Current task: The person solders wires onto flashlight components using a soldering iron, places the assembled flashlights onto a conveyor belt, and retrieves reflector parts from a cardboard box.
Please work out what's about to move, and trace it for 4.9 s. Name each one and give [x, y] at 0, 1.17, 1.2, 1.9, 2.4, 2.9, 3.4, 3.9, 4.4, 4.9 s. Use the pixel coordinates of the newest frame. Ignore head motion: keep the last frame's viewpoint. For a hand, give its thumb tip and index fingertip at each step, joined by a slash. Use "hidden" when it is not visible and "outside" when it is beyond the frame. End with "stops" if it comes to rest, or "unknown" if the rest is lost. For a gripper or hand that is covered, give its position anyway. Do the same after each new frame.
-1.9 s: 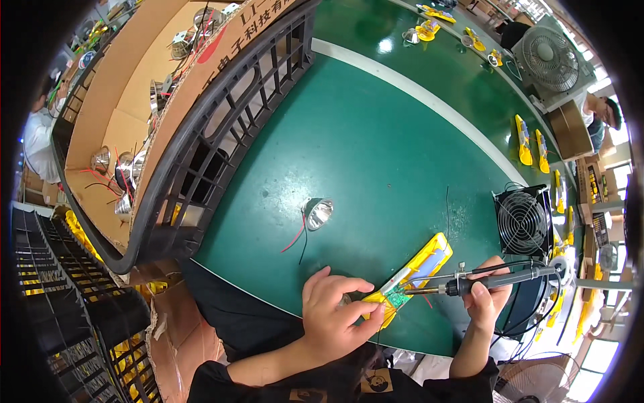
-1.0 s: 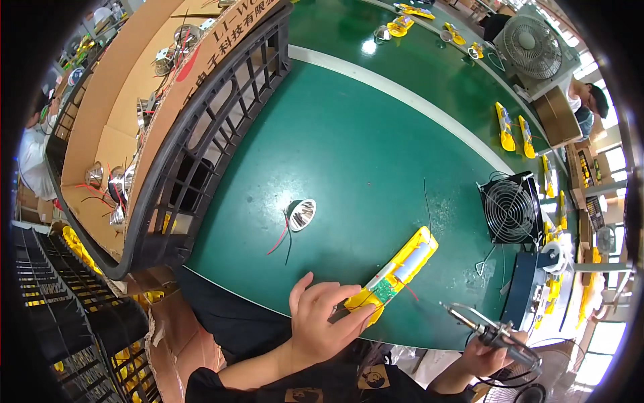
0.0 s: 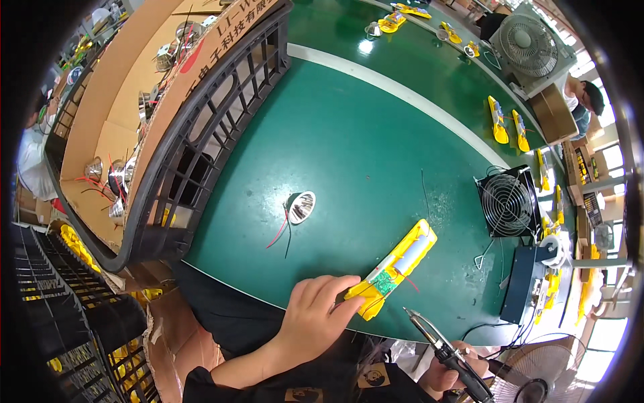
soldering iron: [453, 359] [446, 344] [446, 344] [444, 340] [453, 349] [453, 355] [458, 339] [463, 333] [467, 328] [471, 323]
yellow flashlight body: [393, 269] [392, 268] [393, 268] [392, 267] [393, 267] [398, 266] [403, 188] [406, 35] [403, 29] [403, 29]
yellow flashlight body: [497, 120] [497, 120] [497, 120] [497, 120] [497, 120] [497, 120] [497, 120] [497, 120] [487, 105] [408, 257]
silver reflector with wires: hidden hidden hidden hidden hidden hidden [371, 244] [388, 105] [390, 40] [390, 40]
left hand: [347, 308]/[355, 297] [370, 303]/[367, 298] [370, 303]/[367, 298] [371, 304]/[366, 300] [370, 302]/[366, 296] [362, 301]/[361, 297] [393, 238]/[380, 227] [422, 51]/[408, 40] [473, 110]/[461, 109] [367, 281]/[355, 281]
right hand: [451, 372]/[465, 358] [440, 348]/[434, 346] [442, 348]/[435, 345] [440, 342]/[430, 343] [454, 359]/[460, 350] [455, 366]/[455, 356] [457, 344]/[451, 341] [466, 312]/[469, 312] [459, 318]/[462, 317] [474, 327]/[472, 326]

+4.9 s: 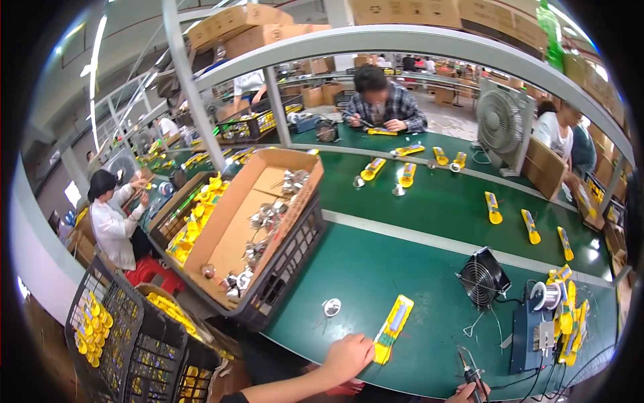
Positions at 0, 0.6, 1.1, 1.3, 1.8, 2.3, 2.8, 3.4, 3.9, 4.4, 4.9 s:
soldering iron: [472, 379] [479, 379] [490, 383] [491, 371] [429, 321] [427, 326] [424, 327] [425, 326] [434, 319] [425, 319] [426, 326]
yellow flashlight body: [392, 328] [381, 341] stops
silver reflector with wires: [331, 307] [333, 308] [343, 342] [345, 358] [345, 363] [347, 364] [347, 365] [348, 364] hidden hidden hidden
left hand: [372, 349]/[365, 349] [330, 324]/[322, 323] [341, 344]/[338, 340] [361, 363]/[358, 360] [367, 365]/[361, 366] [367, 366]/[361, 367] [367, 368]/[361, 368] [367, 367]/[361, 368] [361, 380]/[366, 370] [367, 377]/[364, 371] [371, 369]/[365, 366]
right hand: [474, 382]/[475, 382] [477, 379]/[471, 385] [495, 387]/[496, 382] [499, 372]/[504, 364] [424, 321]/[431, 316] [422, 331]/[427, 322] [420, 330]/[424, 324] [422, 327]/[429, 321] [435, 317]/[439, 312] [425, 318]/[431, 311] [422, 334]/[427, 310]

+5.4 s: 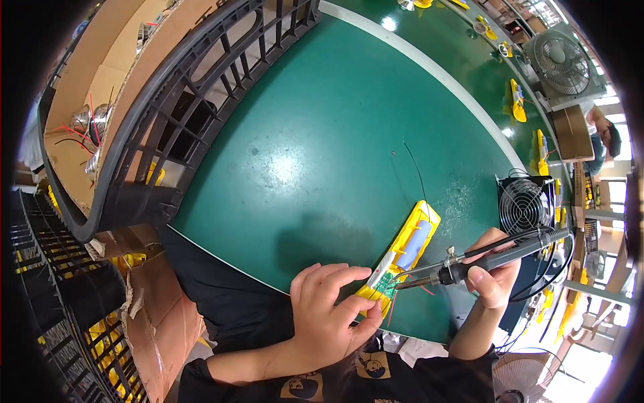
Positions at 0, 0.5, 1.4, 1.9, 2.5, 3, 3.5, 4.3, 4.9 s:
soldering iron: [477, 266] [494, 267] [486, 323] [457, 326] [466, 311] [472, 312] [472, 314] [463, 327] [457, 337]
yellow flashlight body: [401, 257] [402, 257] [413, 197] [453, 41] [450, 27] stops
yellow flashlight body: [517, 101] [517, 101] [517, 101] [517, 101] [513, 90] [419, 207] [393, 223] stops
silver reflector with wires: hidden hidden [367, 257] [419, 117] [438, 40] stops
bunch of silver reflectors: outside outside outside outside outside outside outside outside [316, 130]
left hand: [369, 302]/[364, 306] [369, 304]/[365, 306] [387, 258]/[378, 244] [458, 61]/[448, 46] [502, 91]/[492, 89] [373, 237]/[360, 243] outside outside [314, 126]/[325, 92]
right hand: [465, 278]/[485, 241] [502, 272]/[501, 253] [483, 326]/[486, 317] [459, 340]/[461, 337] [471, 332]/[464, 331] [473, 332]/[464, 331] [473, 326]/[466, 325] [463, 330]/[466, 328] [454, 341]/[462, 338]

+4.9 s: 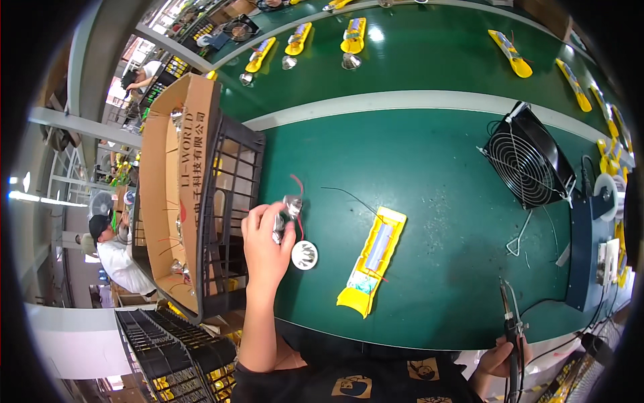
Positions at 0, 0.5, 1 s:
soldering iron: [514, 338] [520, 334] [531, 330]
bunch of silver reflectors: [293, 228] [278, 223] [276, 221]
left hand: [291, 226]/[281, 205] [304, 266]/[299, 252] [319, 265]/[315, 260]
right hand: [509, 344]/[523, 336] [519, 336]/[527, 331] [535, 333]/[543, 327]

